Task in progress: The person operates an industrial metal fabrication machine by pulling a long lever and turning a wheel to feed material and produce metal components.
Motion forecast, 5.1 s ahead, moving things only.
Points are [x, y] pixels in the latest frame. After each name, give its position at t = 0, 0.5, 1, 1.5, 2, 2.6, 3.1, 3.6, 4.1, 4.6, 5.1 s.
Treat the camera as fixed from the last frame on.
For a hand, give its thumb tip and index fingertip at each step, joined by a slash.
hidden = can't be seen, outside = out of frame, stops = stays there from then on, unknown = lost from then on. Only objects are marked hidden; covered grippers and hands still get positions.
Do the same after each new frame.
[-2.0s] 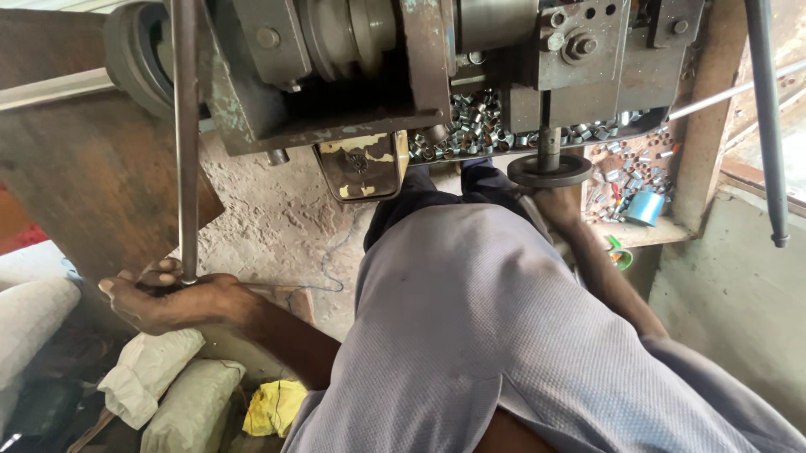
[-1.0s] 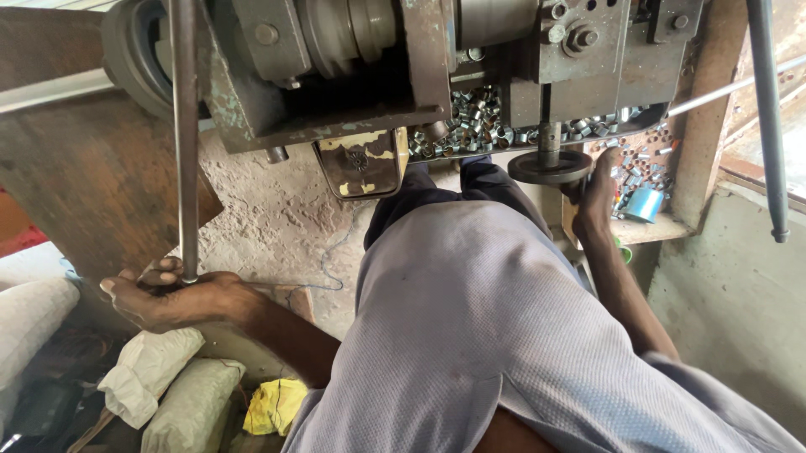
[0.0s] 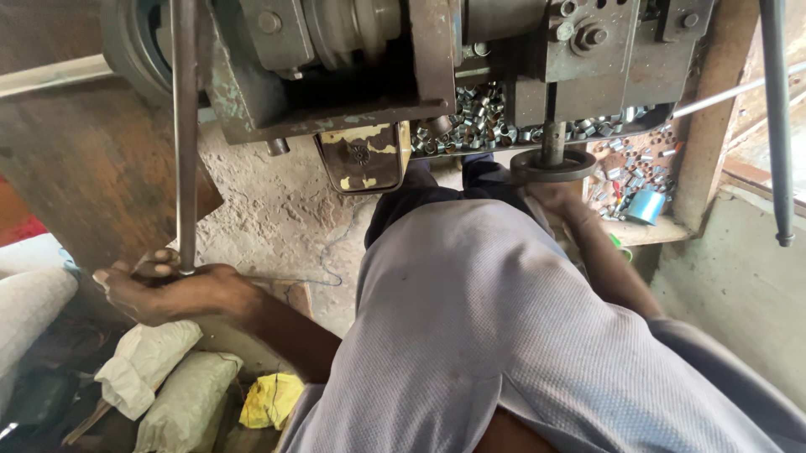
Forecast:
long steel lever: [185, 132] [186, 135] [188, 138] [192, 137] [187, 134] [189, 137] [190, 134] [195, 134] [192, 133] [200, 141] [197, 139]
left hand: [101, 281]/[134, 266] [104, 277]/[131, 261] [108, 278]/[131, 259] [111, 277]/[134, 259] [107, 275]/[131, 262] [102, 278]/[131, 264] [105, 276]/[137, 267] [110, 275]/[137, 259] [112, 272]/[137, 258] [124, 278]/[151, 269] [112, 278]/[138, 262]
right hand: [520, 177]/[516, 181] [519, 192]/[521, 193] [623, 154]/[571, 161] [595, 167]/[568, 166] [531, 196]/[526, 206] [563, 205]/[542, 209] [610, 156]/[570, 160] [623, 149]/[569, 155] [515, 173]/[516, 178] [536, 174]/[531, 168] [579, 178]/[561, 177]

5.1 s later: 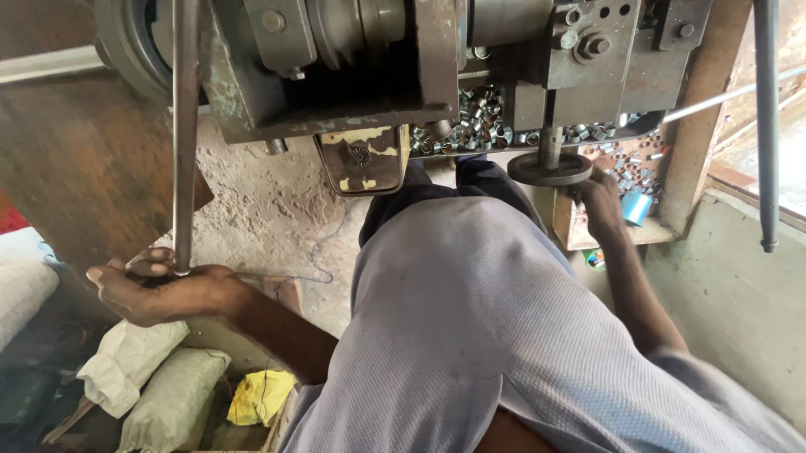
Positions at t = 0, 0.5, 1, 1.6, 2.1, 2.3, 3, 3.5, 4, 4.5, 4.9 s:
left hand: [95, 276]/[122, 260] [94, 274]/[125, 261] [95, 277]/[125, 261] [96, 272]/[127, 260] [107, 282]/[132, 268] [100, 278]/[125, 261] [93, 275]/[127, 261] [94, 272]/[128, 258] [97, 276]/[122, 261] [121, 282]/[149, 271] [95, 276]/[125, 264]
right hand: [569, 179]/[551, 178] [610, 157]/[568, 159] [611, 152]/[560, 158] [576, 185]/[560, 188] [528, 180]/[519, 177] [521, 199]/[515, 200] [613, 158]/[568, 162] [618, 152]/[563, 159] [550, 175]/[542, 171] [538, 173]/[523, 169] [566, 186]/[549, 181]

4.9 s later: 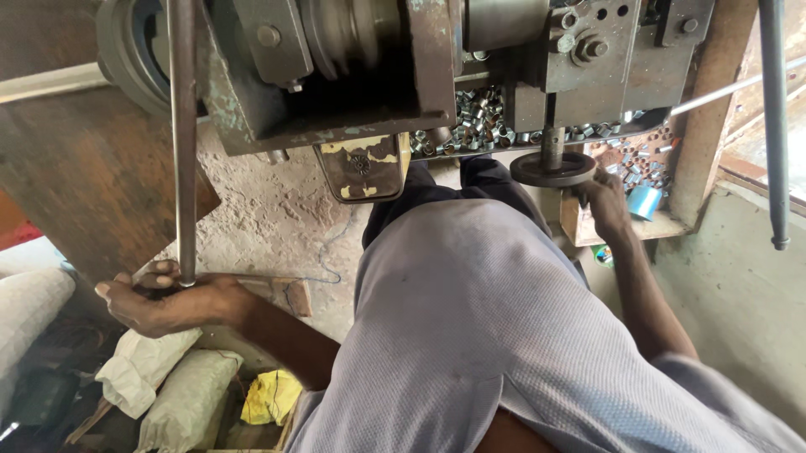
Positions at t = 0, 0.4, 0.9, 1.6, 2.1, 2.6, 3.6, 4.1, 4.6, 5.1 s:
long steel lever: [184, 143] [186, 146] [184, 144] [183, 146] [187, 147] [184, 144] [186, 145] [183, 143] [197, 153] [205, 145]
left hand: [104, 289]/[133, 276] [102, 289]/[130, 276] [104, 289]/[132, 273] [105, 290]/[134, 277] [120, 300]/[135, 279] [105, 289]/[126, 272] [104, 289]/[135, 277] [108, 289]/[132, 275] [178, 280]/[142, 293] [160, 300]/[152, 276]
right hand: [571, 184]/[554, 179] [602, 162]/[563, 170] [619, 151]/[566, 160] [577, 190]/[558, 188] [517, 175]/[520, 183] [520, 190]/[514, 196] [622, 150]/[563, 157] [520, 174]/[520, 174] [549, 180]/[538, 167] [520, 182]/[517, 181]

